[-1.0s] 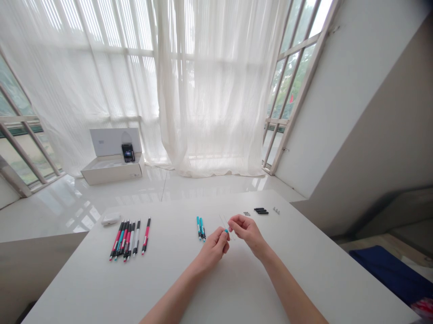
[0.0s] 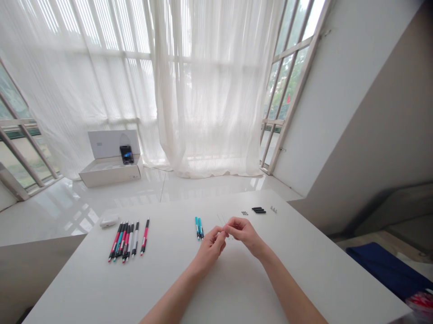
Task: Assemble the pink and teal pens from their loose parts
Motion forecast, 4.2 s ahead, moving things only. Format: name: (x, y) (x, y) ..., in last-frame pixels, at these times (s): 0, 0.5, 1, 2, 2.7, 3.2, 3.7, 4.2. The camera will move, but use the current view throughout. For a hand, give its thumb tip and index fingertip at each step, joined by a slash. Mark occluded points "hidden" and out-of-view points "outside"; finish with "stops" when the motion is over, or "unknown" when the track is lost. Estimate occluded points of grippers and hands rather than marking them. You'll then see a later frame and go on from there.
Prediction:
teal pen barrel: (219, 234) (215, 235) (211, 237) (216, 237) hidden hidden hidden hidden
thin pen refill: (222, 227) (219, 223) (213, 221) (219, 221) (225, 227) stops
black pen grip: (261, 212) (261, 212) (259, 213) (237, 217) (241, 224) stops
left hand: (226, 232)/(227, 240) (219, 228)/(220, 236) (215, 226)/(216, 232) (219, 226)/(221, 235) (225, 232)/(225, 240) stops
right hand: (224, 228)/(229, 234) (261, 205)/(257, 206) (263, 217)/(259, 214) (238, 218)/(236, 216) (245, 227)/(244, 226) (251, 218)/(246, 215) (251, 218)/(249, 220) (240, 218)/(238, 218)

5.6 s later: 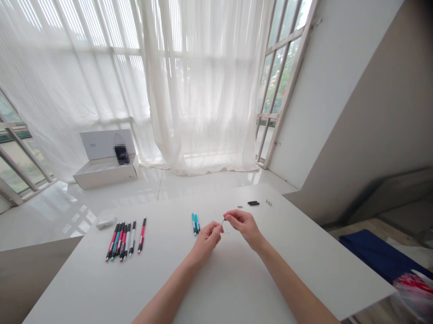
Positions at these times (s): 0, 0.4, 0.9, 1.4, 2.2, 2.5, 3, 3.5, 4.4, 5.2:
black pen grip: hidden hidden hidden hidden (237, 219) (235, 211) (230, 215) (226, 222) (225, 226) (224, 229)
right hand: (226, 217)/(224, 219) (222, 225)/(222, 229) (221, 225)/(220, 226) (222, 226)/(224, 228) (240, 222)/(238, 223) (235, 215)/(236, 213) (234, 211)/(230, 214) (228, 220)/(226, 222) (227, 222)/(228, 224) (225, 224)/(234, 227)

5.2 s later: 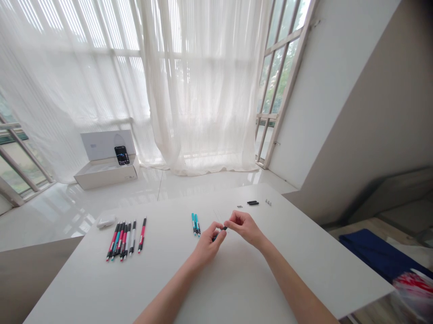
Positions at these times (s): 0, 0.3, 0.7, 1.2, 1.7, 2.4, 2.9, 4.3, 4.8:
black pen grip: (224, 229) (224, 228) (224, 227) (222, 226) (224, 224) (225, 225) (226, 224) (220, 220) (220, 219)
silver pen tip: (271, 204) (271, 204) (271, 204) (271, 204) (271, 204) (269, 206) (269, 204) (218, 216) (222, 215)
left hand: (226, 232)/(225, 234) (223, 230)/(224, 235) (223, 230)/(224, 233) (224, 230)/(224, 233) (222, 229)/(224, 236) (224, 231)/(226, 237) (223, 231)/(226, 237) (216, 223)/(215, 226) (216, 224)/(216, 223)
right hand: (224, 223)/(233, 227) (225, 223)/(231, 227) (224, 223)/(230, 227) (223, 223)/(227, 227) (271, 206)/(275, 206) (271, 207)/(273, 208) (269, 204)/(270, 204) (224, 213)/(224, 216) (224, 213)/(224, 216)

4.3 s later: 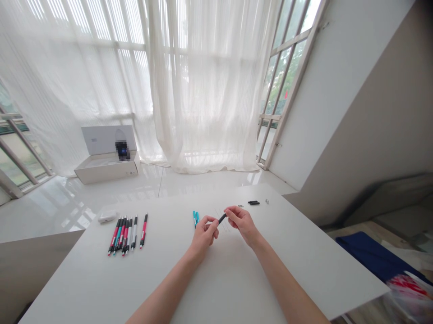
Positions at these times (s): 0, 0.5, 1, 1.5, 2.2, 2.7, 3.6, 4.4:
teal pen barrel: (213, 227) (216, 226) (216, 227) (219, 228) (217, 231) (219, 229) (221, 228) (228, 231)
black pen grip: (222, 218) (223, 217) (223, 220) (225, 221) (227, 222) (228, 219) (230, 217) (232, 219)
silver pen tip: (226, 213) (229, 213) (229, 215) (231, 217) (233, 217) (235, 213) (238, 212) (243, 213)
left hand: (218, 221)/(217, 224) (219, 222)/(218, 221) (221, 223)/(219, 223) (222, 225)/(223, 234) (225, 228)/(221, 232) (225, 228)/(221, 230) (227, 230)/(224, 232) (229, 234)/(227, 239)
right hand: (227, 212)/(226, 214) (227, 211)/(226, 214) (227, 214)/(226, 216) (227, 216)/(229, 220) (228, 214)/(234, 220) (231, 211)/(236, 217) stops

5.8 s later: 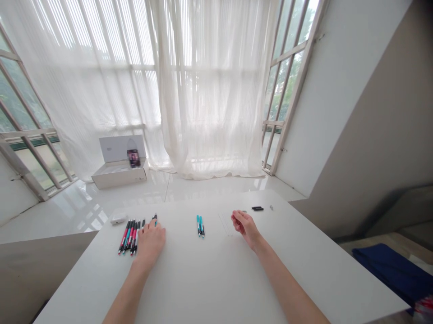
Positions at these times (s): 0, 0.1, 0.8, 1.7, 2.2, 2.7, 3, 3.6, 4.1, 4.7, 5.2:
teal pen barrel: (198, 226) (198, 226) (198, 226) (187, 230) (191, 229) (192, 230) (194, 230) (214, 239) (215, 221) (224, 226) (224, 226)
thin pen refill: hidden hidden hidden (223, 229) (220, 229) (221, 234) (221, 235) (228, 232) (234, 229) (234, 216) (230, 221)
left hand: (162, 230)/(160, 231) (161, 230)/(159, 230) (200, 244)/(204, 232) (182, 236)/(184, 234) (190, 233)/(192, 232) (192, 234)/(194, 232) (193, 233)/(196, 232) (214, 241)/(214, 249) (215, 222)/(218, 227) (225, 227)/(226, 234) (226, 228)/(227, 234)
right hand: (233, 212)/(236, 221) (233, 212)/(237, 220) (224, 226)/(224, 229) (223, 231)/(222, 233) (221, 233)/(219, 233) (222, 235)/(218, 236) (225, 236)/(220, 238) (227, 242)/(226, 242) (234, 211)/(235, 215) (246, 205)/(247, 208) (234, 209)/(232, 216)

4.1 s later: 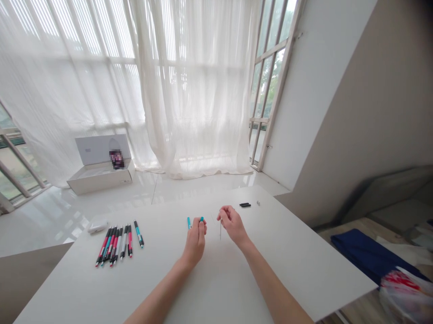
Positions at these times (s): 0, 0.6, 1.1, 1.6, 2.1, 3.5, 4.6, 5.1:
teal pen barrel: (201, 221) (210, 226) (210, 226) (210, 226) (210, 226) (210, 227) (205, 226) (209, 226)
thin pen refill: (221, 229) (220, 216) (216, 220) stops
left hand: (201, 223)/(205, 228) (212, 227)/(213, 234) (212, 228)/(213, 235) (212, 228)/(213, 235) (212, 227)/(213, 234) (211, 226)/(214, 237) (213, 227)/(210, 230) (210, 224)/(216, 234)
right hand: (220, 210)/(221, 214) (231, 204)/(233, 206) (219, 209)/(218, 216) (216, 214)/(218, 219) (216, 214)/(218, 217) (216, 216)/(215, 220) stops

